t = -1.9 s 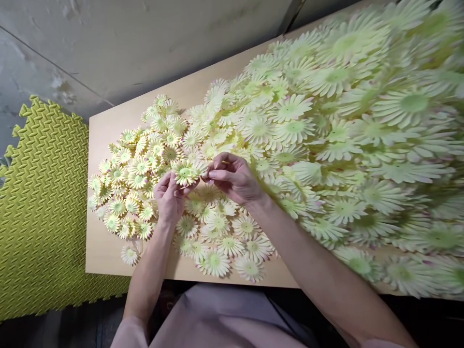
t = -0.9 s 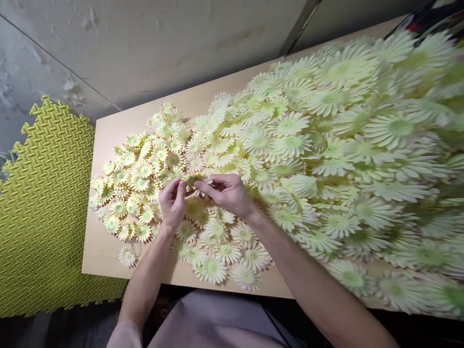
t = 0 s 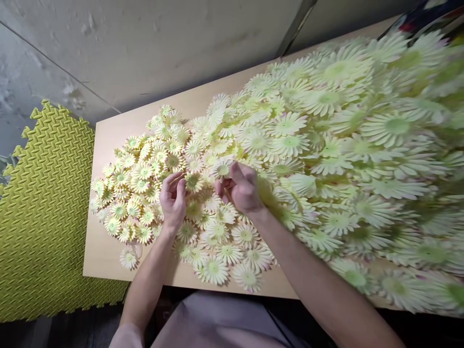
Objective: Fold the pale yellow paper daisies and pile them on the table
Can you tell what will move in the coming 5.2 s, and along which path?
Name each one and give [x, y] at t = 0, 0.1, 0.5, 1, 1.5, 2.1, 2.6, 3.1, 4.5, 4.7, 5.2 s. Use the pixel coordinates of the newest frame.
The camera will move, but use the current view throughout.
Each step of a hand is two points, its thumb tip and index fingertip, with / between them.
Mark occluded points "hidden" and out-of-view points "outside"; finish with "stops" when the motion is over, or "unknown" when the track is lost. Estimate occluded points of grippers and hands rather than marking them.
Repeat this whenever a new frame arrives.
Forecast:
left hand: [186, 181]/[184, 175] [185, 180]/[183, 175] [184, 182]/[186, 177] [192, 184]/[194, 177] [193, 183]/[192, 175] stops
right hand: [227, 163]/[223, 182] [217, 171]/[220, 180] [196, 192]/[198, 180] [195, 197]/[199, 182] [201, 190]/[200, 179] [201, 188]/[202, 178] [202, 188]/[202, 179] [202, 188]/[202, 179] [198, 189]/[201, 185] [200, 188]/[199, 186] [192, 193]/[197, 194]

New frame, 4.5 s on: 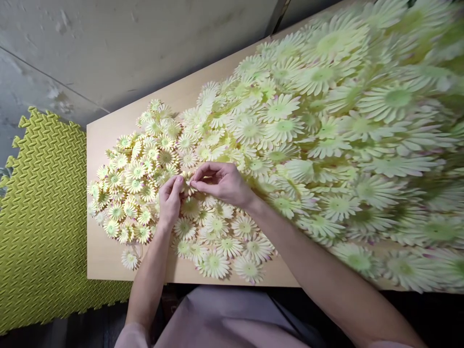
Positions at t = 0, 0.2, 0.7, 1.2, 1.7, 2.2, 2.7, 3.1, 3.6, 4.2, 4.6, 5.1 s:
stack of pale yellow paper daisies: [187, 184] [187, 182] [191, 178] [185, 178] [163, 176] [185, 176] [187, 178] stops
right hand: [191, 186]/[193, 181] [193, 185]/[191, 183] [185, 190]/[191, 191] [188, 188]/[191, 190] [201, 186]/[202, 191] [187, 193]/[189, 189] [188, 197]/[187, 191] [189, 192]/[187, 186] [190, 190]/[188, 186] [190, 189]/[186, 187] [190, 185]/[184, 185] [189, 189]/[185, 186]

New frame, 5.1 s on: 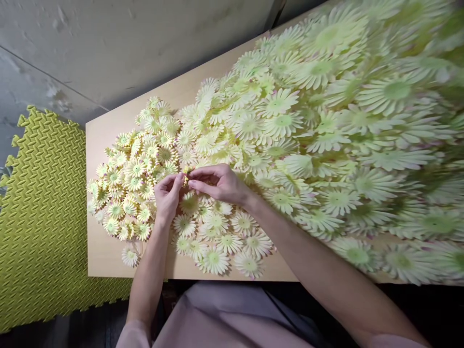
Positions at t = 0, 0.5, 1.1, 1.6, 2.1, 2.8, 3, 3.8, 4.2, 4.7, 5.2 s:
left hand: [183, 176]/[186, 177] [180, 178]/[186, 176] [188, 179]/[186, 169] [185, 180]/[184, 173] [189, 181]/[190, 173] [188, 181]/[189, 172] [188, 182]/[189, 172] [188, 182]/[189, 172] [187, 183]/[189, 172] [187, 181]/[187, 172] [171, 175]/[172, 177]
right hand: [188, 186]/[185, 183] [194, 171]/[190, 180] [194, 177]/[189, 179] [193, 180]/[190, 180] [193, 180]/[191, 182] [193, 179]/[189, 178] [194, 179]/[188, 179] [193, 179]/[188, 180] [193, 179]/[190, 180] [192, 177]/[190, 180] [189, 181]/[194, 186]

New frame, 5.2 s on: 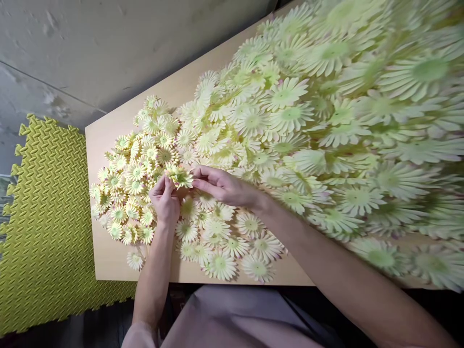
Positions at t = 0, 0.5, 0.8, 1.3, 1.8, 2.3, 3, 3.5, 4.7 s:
stack of pale yellow paper daisies: [181, 178] [159, 171] [175, 171] [178, 172] [174, 171] [187, 175] [188, 171] [189, 176] [192, 175]
pale yellow paper daisy: hidden [198, 179] [192, 168] [190, 167] [189, 172] hidden hidden hidden hidden
left hand: [171, 178]/[173, 179] [155, 176]/[159, 175] [173, 178]/[173, 173] [177, 179]/[182, 177] [177, 177]/[180, 179] [184, 181]/[178, 172] [185, 183]/[185, 172] stops
right hand: [190, 184]/[195, 189] [201, 174]/[201, 181] [200, 168]/[200, 172] [194, 173]/[196, 175] [195, 173]/[198, 178] [228, 147]/[223, 181] [194, 180]/[200, 186] [192, 187]/[193, 191] [195, 181]/[193, 184]

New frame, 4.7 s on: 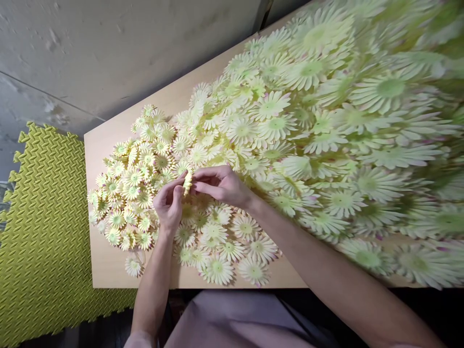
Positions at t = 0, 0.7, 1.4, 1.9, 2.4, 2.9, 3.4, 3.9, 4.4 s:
stack of pale yellow paper daisies: [188, 181] [187, 181] [185, 184] [173, 182] [179, 185] [180, 185] [181, 184] [181, 182] [175, 181]
left hand: [180, 187]/[184, 179] [183, 182]/[186, 176] [181, 183]/[182, 187] [170, 181]/[170, 188] [175, 183]/[174, 190] [176, 182]/[176, 191] [177, 183]/[175, 191] [176, 182]/[174, 189] [171, 181]/[170, 185]
right hand: [191, 187]/[189, 189] [189, 188]/[189, 192] [191, 189]/[194, 194] [207, 167]/[212, 176] [186, 194]/[184, 193] [184, 193]/[182, 191] [186, 192]/[183, 192] [188, 190]/[190, 190] [213, 157]/[210, 165]

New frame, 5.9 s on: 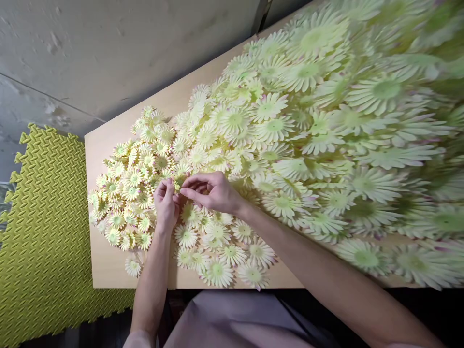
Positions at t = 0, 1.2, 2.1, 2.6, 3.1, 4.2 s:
right hand: [182, 195]/[183, 191] [182, 192]/[181, 191] [190, 180]/[192, 181] [183, 191]/[182, 190] [218, 153]/[216, 153] [186, 187]/[186, 189]

